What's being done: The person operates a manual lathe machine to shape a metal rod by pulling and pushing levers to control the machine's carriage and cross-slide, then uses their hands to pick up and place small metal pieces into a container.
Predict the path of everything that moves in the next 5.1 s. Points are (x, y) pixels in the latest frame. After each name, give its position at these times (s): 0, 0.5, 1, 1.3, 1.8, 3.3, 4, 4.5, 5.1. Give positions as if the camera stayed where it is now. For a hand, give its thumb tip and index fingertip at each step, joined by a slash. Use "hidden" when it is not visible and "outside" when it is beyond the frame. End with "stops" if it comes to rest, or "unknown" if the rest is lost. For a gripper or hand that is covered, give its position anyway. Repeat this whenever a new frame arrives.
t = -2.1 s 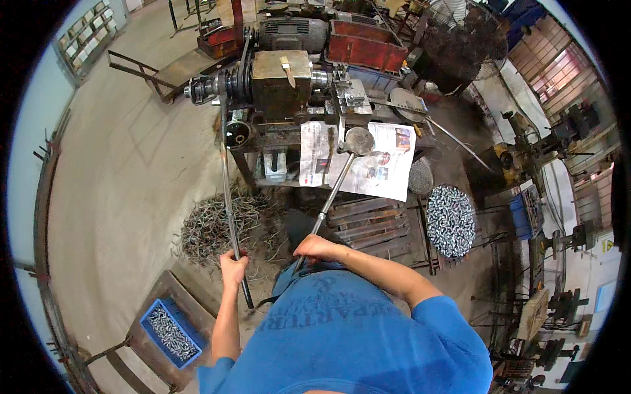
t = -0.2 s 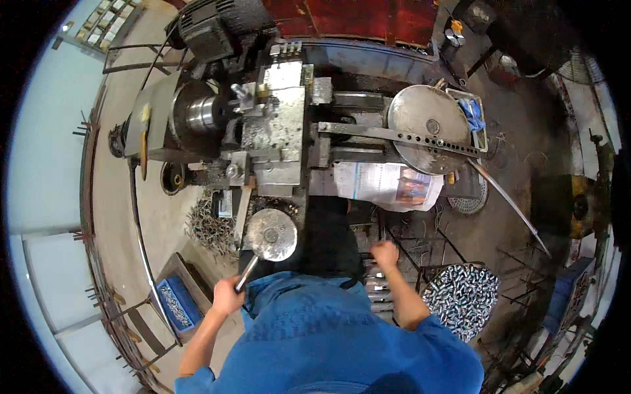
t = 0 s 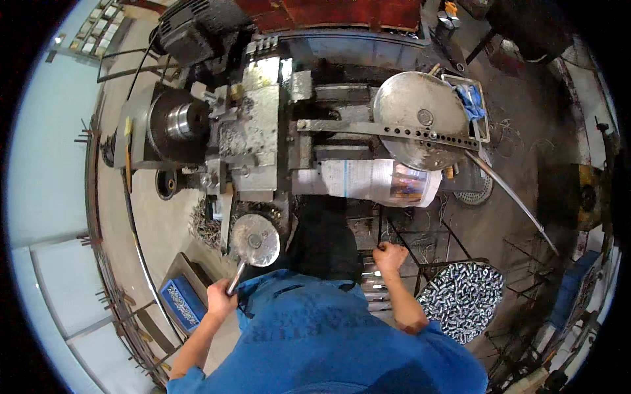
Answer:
long bent steel clamp lever: (135, 241) (135, 241) (135, 241) (135, 241) (135, 241) (135, 241) (135, 241) (135, 241) (145, 233)
steel lever with small disc: (236, 279) (225, 292) (227, 288) (223, 281) (224, 297) stops
small metal piece: hidden hidden hidden hidden hidden (480, 253) (249, 220) (212, 153) (228, 114)
left hand: (233, 294)/(231, 291) (226, 302)/(226, 299) (228, 295)/(223, 295) (232, 288)/(236, 281) (206, 275)/(207, 257) (198, 272)/(202, 255) (239, 235)/(254, 236) (159, 214)/(160, 198) (163, 267)/(158, 266)
right hand: (378, 252)/(381, 247) (373, 257)/(378, 254) (381, 249)/(385, 245) (390, 238)/(388, 238) (469, 283)/(472, 279) (471, 263)/(475, 255) (275, 277)/(240, 256) (227, 180)/(210, 164) (235, 126)/(233, 121)

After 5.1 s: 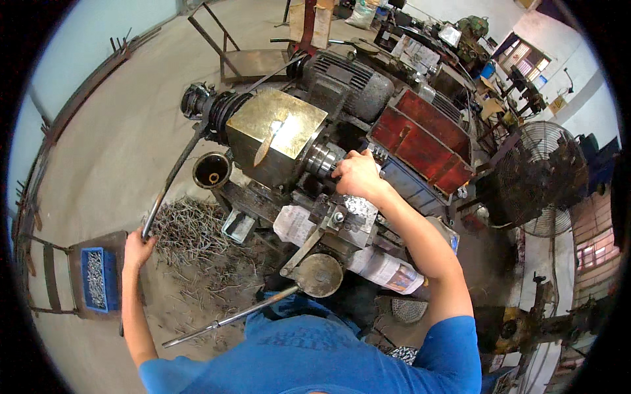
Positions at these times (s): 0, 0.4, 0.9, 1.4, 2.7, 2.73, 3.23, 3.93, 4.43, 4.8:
long bent steel clamp lever: (163, 195) (164, 191) (147, 173) (158, 186) stops
steel lever with small disc: (237, 315) (237, 315) (237, 315) (237, 315) (254, 294) (255, 294) (247, 308) stops
steel lever with large disc: (469, 320) (469, 320) (469, 320) (469, 320) (413, 319) (413, 318) (458, 307) (476, 314) stops
steel lathe carriage with tool posts: (355, 212) (355, 212) (355, 212) (355, 212) (352, 196) (352, 196) (344, 196) (360, 204) stops
left hand: (152, 240)/(145, 234) (145, 238)/(143, 236) (121, 208)/(121, 202) (231, 231)/(229, 219) (251, 303)/(253, 297) (251, 303)/(253, 297) (239, 259)/(237, 248) (235, 229)/(224, 226) (178, 193)/(176, 185) (141, 205)/(139, 213)
right hand: (344, 186)/(340, 181) (347, 186)/(336, 176) (342, 186)/(333, 170) (438, 286)/(442, 270) (394, 345)/(398, 346) (394, 344)/(398, 346) (455, 315)/(465, 308) (446, 304)/(452, 294) (360, 198)/(347, 181) (353, 196)/(346, 180)

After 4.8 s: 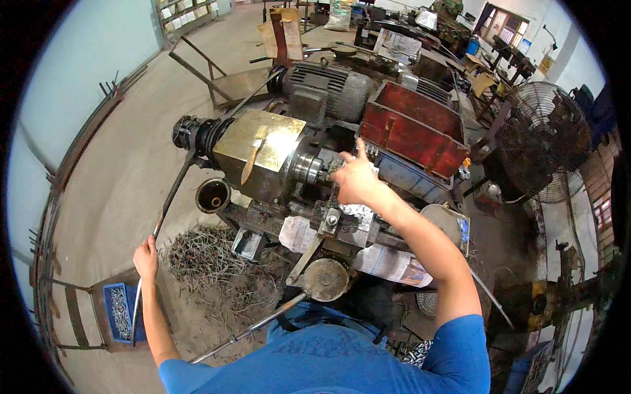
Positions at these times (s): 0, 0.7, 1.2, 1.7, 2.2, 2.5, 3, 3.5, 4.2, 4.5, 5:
long bent steel clamp lever: (163, 217) (181, 219) (190, 220) stops
wooden-handled brush: (253, 154) (253, 154) (253, 154) (252, 150) (256, 138) stops
small metal piece: (327, 174) (319, 171) (408, 115) hidden hidden hidden hidden hidden hidden hidden hidden
small metal piece: hidden hidden hidden hidden hidden hidden hidden hidden (440, 346) (436, 318) (373, 256)
left hand: (151, 237)/(151, 245) (177, 243)/(172, 255) (208, 204)/(195, 189) (244, 169)/(243, 157) (236, 161)/(236, 149) (214, 151)/(213, 132) (185, 186)/(186, 174) (217, 205)/(226, 194) (248, 227)/(252, 219) (301, 253)/(311, 247) (378, 268)/(381, 246)
right hand: (346, 197)/(338, 183) (328, 189)/(329, 184) (406, 144)/(408, 133) (455, 241)/(456, 221) (475, 282)/(481, 264) (459, 338)/(463, 331) (423, 353)/(427, 348) (424, 350)/(428, 349) (426, 358)/(432, 351) (429, 337)/(435, 322) (380, 297)/(375, 273)

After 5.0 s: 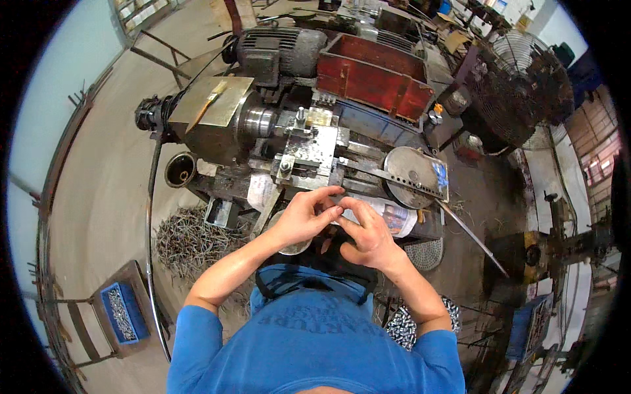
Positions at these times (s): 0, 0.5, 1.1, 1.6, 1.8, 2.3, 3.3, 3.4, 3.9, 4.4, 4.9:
long bent steel clamp lever: (150, 222) (150, 222) (150, 222) (152, 224) (153, 220) (122, 204) (130, 205) stops
steel lever with small disc: (234, 285) (234, 285) (234, 285) (234, 285) (234, 285) (234, 285) (234, 285) (234, 285) (242, 272) (240, 273) (232, 286)
steel lever with large disc: (475, 238) (475, 238) (475, 238) hidden hidden hidden (475, 240) (471, 241) (423, 260) (415, 261) (464, 251)
small metal piece: (337, 202) (326, 195) (287, 138) (279, 126) (281, 126) (283, 125) (277, 128) stops
steel lathe carriage with tool posts: (311, 148) (311, 148) (311, 148) (311, 148) (311, 148) (311, 148) (311, 148) (310, 146) (299, 152) (298, 151) (306, 151)
left hand: (340, 210)/(341, 188) (319, 191)/(326, 176) (199, 189)/(199, 171) (163, 249)/(158, 246) (162, 251)/(153, 243) (113, 235)/(113, 235) (199, 229)/(196, 219) (205, 237)/(201, 225) (246, 285)/(246, 278) (242, 284)/(244, 276) (242, 277)/(245, 267)
right hand: (348, 244)/(337, 217) (338, 227)/(326, 204) (305, 161)/(291, 147) (292, 140)/(283, 134) (291, 138)/(282, 134) (291, 138)/(286, 134) (464, 245)/(471, 231) (466, 252)/(474, 241) (419, 292)/(424, 291) (406, 294)/(412, 294) (461, 258)/(469, 253)

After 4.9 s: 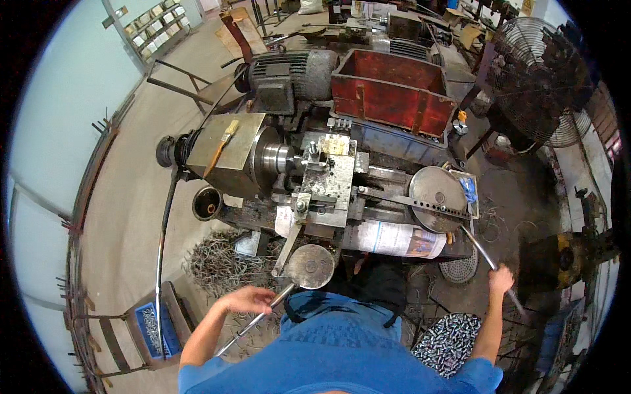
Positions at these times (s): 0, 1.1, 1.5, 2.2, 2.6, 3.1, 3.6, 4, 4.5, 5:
long bent steel clamp lever: (162, 241) (162, 241) (162, 241) (179, 240) (176, 230) (169, 225) (169, 223) (167, 222) (169, 231) (174, 260)
small metal piece: (296, 160) (296, 160) (294, 159) (353, 99) hidden hidden hidden hidden hidden hidden
small metal piece: hidden hidden hidden hidden hidden hidden hidden hidden (465, 314) (345, 235)
left hand: (270, 307)/(274, 296) (242, 249)/(236, 244) (154, 234)/(152, 232) (190, 259)/(190, 259) (184, 252)/(186, 250) (177, 248)/(180, 247) (177, 246)/(180, 246) (177, 245)/(178, 245) (176, 249)/(169, 245) (338, 252)/(332, 244)
right hand: (492, 274)/(500, 267) (424, 208)/(423, 189) (304, 176)/(304, 168) (357, 114)/(357, 108) (457, 162)/(456, 141) (448, 324)/(451, 316) (441, 328)/(449, 322) (438, 324)/(445, 316) (448, 323)/(457, 317) (349, 283)/(335, 255)

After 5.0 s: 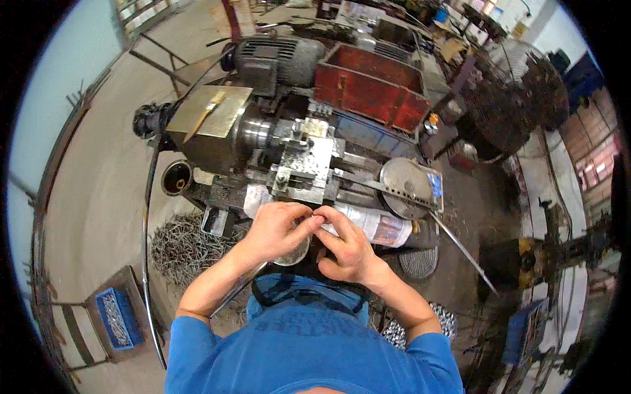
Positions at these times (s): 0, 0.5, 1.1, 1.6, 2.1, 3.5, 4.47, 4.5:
long bent steel clamp lever: (146, 225) (146, 225) (146, 225) (146, 225) (147, 224) (127, 212) stops
steel lever with large disc: (465, 252) (465, 252) (465, 252) hidden hidden (457, 257) (414, 270) (419, 269)
small metal piece: (317, 216) (308, 215) (284, 185) (281, 134) (284, 136) (272, 140) stops
left hand: (319, 222)/(311, 215) (305, 215)/(297, 220) (271, 188)/(268, 195) (134, 228)/(131, 220) (148, 259)/(142, 253) (202, 247)/(199, 236) (245, 294)/(243, 287) (244, 293)/(243, 286)
right hand: (327, 256)/(315, 226) (319, 243)/(303, 223) (298, 208)/(278, 193) (288, 149)/(282, 143) (282, 144)/(286, 140) (459, 271)/(464, 268) (409, 304)/(415, 304) (415, 302)/(421, 301)

